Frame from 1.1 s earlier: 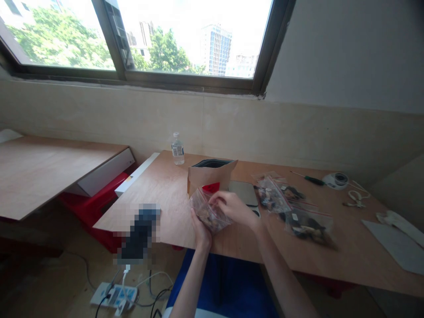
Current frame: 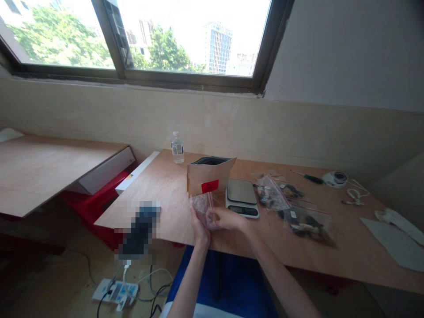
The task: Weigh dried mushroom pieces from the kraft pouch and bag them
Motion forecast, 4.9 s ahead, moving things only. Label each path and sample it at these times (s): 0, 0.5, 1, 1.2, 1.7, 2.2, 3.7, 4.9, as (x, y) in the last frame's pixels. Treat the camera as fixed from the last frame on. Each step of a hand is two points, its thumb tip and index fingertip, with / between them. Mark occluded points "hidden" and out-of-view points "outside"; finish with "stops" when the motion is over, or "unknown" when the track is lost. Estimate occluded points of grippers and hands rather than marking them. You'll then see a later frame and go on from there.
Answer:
clear zip bag with red seal: (203, 211) (206, 211) (208, 211) (209, 209) (218, 219) (204, 223) (200, 222) (200, 222)
clear zip bag with red seal: (270, 194) (270, 194) (270, 194) (270, 194) (270, 194) (274, 193) (219, 214) (217, 214)
tan dried mushroom pieces: (211, 216) (221, 201) (212, 159) hidden hidden hidden hidden hidden
right hand: (212, 227)/(209, 225) (218, 204)/(218, 200) (212, 157)/(208, 154) (224, 167)/(218, 161) (225, 197)/(222, 199) (273, 204)/(270, 201) (232, 221)/(228, 222) (232, 223)/(228, 225)

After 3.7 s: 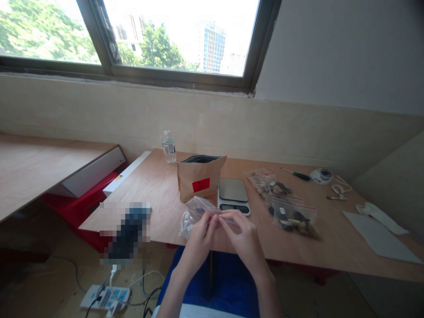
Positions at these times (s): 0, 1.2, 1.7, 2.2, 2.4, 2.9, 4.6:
clear zip bag with red seal: (207, 214) (205, 213) (246, 212) (210, 213) (200, 207) (200, 209) hidden
dried mushroom pieces: hidden hidden hidden hidden hidden (202, 209) (203, 161)
left hand: (219, 219)/(224, 217) (219, 218)/(222, 220) (216, 216)/(225, 224) (198, 210)/(198, 199) (189, 206)/(195, 197) (192, 206)/(197, 196) unknown
right hand: (222, 219)/(218, 221) (222, 222)/(218, 224) (270, 206)/(274, 213) (226, 210)/(220, 207) (201, 212)/(197, 199) (196, 215)/(195, 207) (202, 166)/(196, 162)

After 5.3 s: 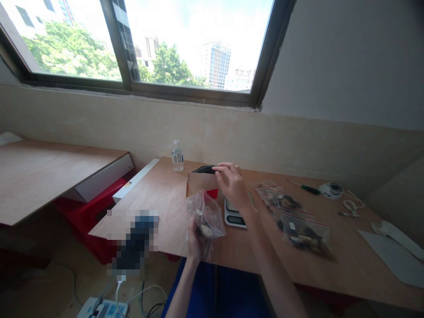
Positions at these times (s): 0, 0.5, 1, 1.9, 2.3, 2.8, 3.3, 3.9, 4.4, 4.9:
clear zip bag with red seal: (205, 218) (218, 211) (222, 209) (205, 204) (200, 202) (204, 202) (212, 209) (194, 206) (194, 205) (219, 214)
tan and brown dried mushroom pieces: (207, 231) (221, 221) (222, 217) (226, 189) (212, 164) hidden hidden hidden hidden hidden
small dark dried mushroom piece: hidden hidden (206, 217) (191, 211) (187, 210) (190, 209) (204, 217) (220, 175) hidden hidden
left hand: (193, 217)/(203, 210) (212, 229)/(210, 209) (210, 222)/(210, 207) (197, 216)/(197, 212) (192, 215)/(191, 210) (195, 216)/(194, 210) (203, 220)/(204, 214) (183, 216)/(183, 214) (183, 215)/(183, 213) (203, 221)/(201, 216)
right hand: (218, 174)/(213, 171) (217, 215)/(210, 205) (213, 227)/(209, 214) (228, 194)/(229, 183) (212, 169)/(211, 162) (221, 190)/(213, 191) (202, 216)/(198, 210) (221, 177)/(218, 171) (211, 168)/(208, 163) (230, 194)/(225, 199)

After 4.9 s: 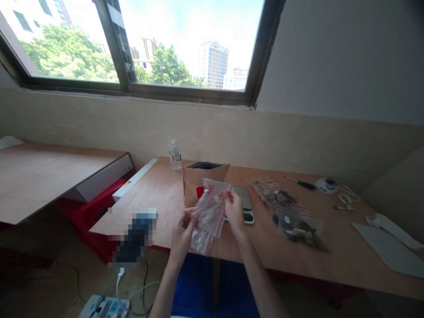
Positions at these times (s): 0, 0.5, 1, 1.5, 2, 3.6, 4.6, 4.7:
clear zip bag with red seal: (212, 207) (199, 225) (201, 227) (199, 237) stops
clear zip bag with red seal: (301, 228) (301, 228) (301, 226) (279, 210) (209, 225) (221, 223) (207, 219) (203, 219)
tan and brown dried mushroom pieces: hidden hidden hidden hidden hidden (215, 224) (222, 207) (224, 197)
left hand: (199, 216)/(197, 211) (192, 215)/(191, 218) (205, 225)/(208, 216) (228, 233)/(235, 236) (220, 227)/(226, 237) (205, 218)/(205, 207) (194, 212)/(202, 207) (190, 212)/(198, 207)
right hand: (224, 189)/(220, 194) (250, 205)/(245, 205) (300, 216)/(299, 216) (280, 206)/(279, 211) (221, 224)/(219, 231) (237, 217)/(234, 220) (219, 215)/(218, 201) (221, 207)/(221, 193)

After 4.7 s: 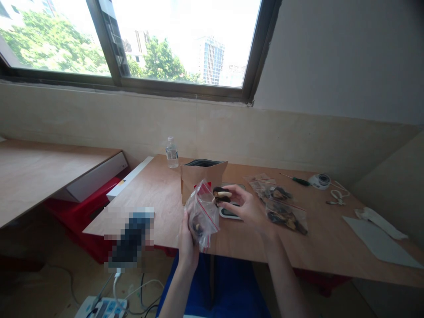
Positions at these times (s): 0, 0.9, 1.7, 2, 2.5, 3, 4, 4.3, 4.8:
clear zip bag with red seal: (202, 216) (200, 201) (203, 204) (204, 206) (188, 200) (182, 201) (211, 219) (200, 221) (199, 223)
tan dried mushroom pieces: (198, 229) (192, 214) (198, 209) (205, 209) (217, 186) hidden hidden hidden hidden
left hand: (188, 210)/(196, 205) (196, 222)/(196, 203) (197, 215)/(199, 206) (198, 214)/(200, 207) (179, 211)/(180, 207) (174, 211)/(174, 207) (204, 217)/(203, 212) (191, 217)/(186, 210) (205, 226)/(206, 215)
right hand: (220, 204)/(220, 190) (212, 185)/(206, 191) (202, 216)/(198, 202) (203, 209)/(200, 197) (216, 187)/(217, 182) (202, 164)/(201, 167) (218, 208)/(215, 209) (275, 203)/(271, 198) (289, 211)/(286, 212)

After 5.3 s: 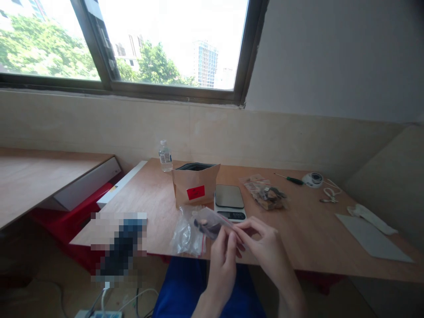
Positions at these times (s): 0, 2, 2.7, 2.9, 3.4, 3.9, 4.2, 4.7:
clear zip bag with red seal: (212, 225) (201, 224) (192, 227) (190, 225) (187, 226) (185, 225) (187, 223) (188, 216)
tan and black dried mushroom pieces: hidden hidden (199, 214) (201, 209) (216, 161) (198, 164) hidden hidden
right hand: (234, 227)/(234, 235) (215, 217)/(211, 216) (193, 220)/(195, 212) (195, 215)/(199, 205) (212, 164)/(221, 161) (197, 168)/(197, 162) (194, 175)/(192, 177) (200, 207)/(195, 210)

